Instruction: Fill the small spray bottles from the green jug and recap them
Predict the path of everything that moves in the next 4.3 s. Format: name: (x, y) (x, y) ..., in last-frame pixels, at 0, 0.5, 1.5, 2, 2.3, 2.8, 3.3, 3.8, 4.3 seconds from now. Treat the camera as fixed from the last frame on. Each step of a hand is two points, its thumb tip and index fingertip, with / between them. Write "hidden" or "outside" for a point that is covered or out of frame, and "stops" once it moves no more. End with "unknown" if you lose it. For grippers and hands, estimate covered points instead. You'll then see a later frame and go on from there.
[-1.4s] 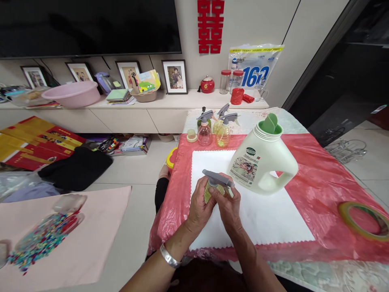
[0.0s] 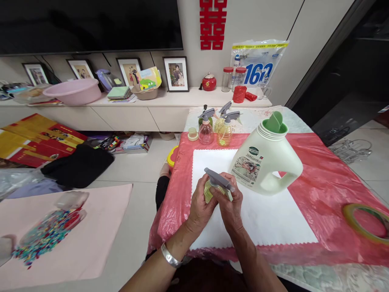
yellow spray bottle with grey trigger: (214, 189) (214, 189) (234, 194) (235, 217) (252, 228) (330, 243) (330, 163) (307, 138) (303, 139)
left hand: (217, 192)/(206, 174) (222, 198)/(208, 176) (224, 220)/(213, 180) (218, 221)/(232, 199) unknown
right hand: (213, 188)/(216, 179) (211, 188)/(213, 177) (228, 205)/(247, 169) (235, 245)/(236, 187) (249, 262)/(246, 197) (334, 261)/(321, 207) (314, 162)/(335, 148) (305, 133)/(306, 131) (305, 135)/(306, 135)

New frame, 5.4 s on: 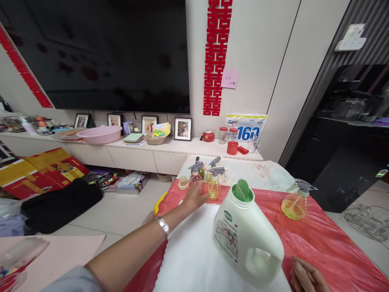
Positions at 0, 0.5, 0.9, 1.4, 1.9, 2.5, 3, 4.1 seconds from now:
ribbed yellow spray bottle: (213, 187) (213, 186) (199, 202) (187, 272) (194, 291) outside outside outside
grey spray head with tube: (217, 171) (216, 171) (199, 180) (167, 231) (179, 234) (182, 249) (183, 255) (176, 261)
left hand: (208, 195)/(205, 183) (217, 178)/(216, 177) (203, 188)/(201, 183) (181, 246)/(183, 231) (173, 255)/(182, 242) (178, 270)/(178, 264) (182, 278)/(178, 281) (178, 280)/(192, 257)

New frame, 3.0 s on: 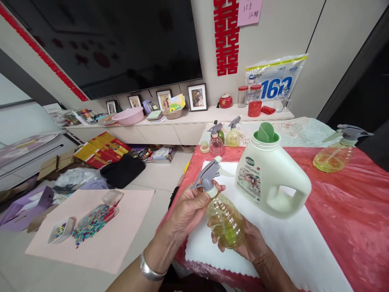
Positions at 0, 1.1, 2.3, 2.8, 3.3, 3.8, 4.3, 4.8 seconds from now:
ribbed yellow spray bottle: (226, 221) (223, 221) (221, 214) (221, 212) (221, 213) (221, 208) (218, 207) (214, 239)
grey spray head with tube: (208, 176) (203, 180) (202, 175) (201, 174) (199, 175) (192, 170) (151, 147) (198, 163)
left hand: (210, 196)/(207, 200) (207, 197)/(216, 188) (211, 188)/(210, 179) (207, 183)/(213, 179) (212, 189)/(209, 178) (206, 180)/(201, 171) (166, 150)/(162, 147) (208, 170)/(205, 170)
right hand: (242, 224)/(217, 208) (242, 228)/(216, 209) (236, 226)/(218, 201) (237, 224)/(219, 199) (235, 225)/(219, 199) (227, 226)/(226, 194) (228, 226)/(225, 196) (244, 263)/(213, 216)

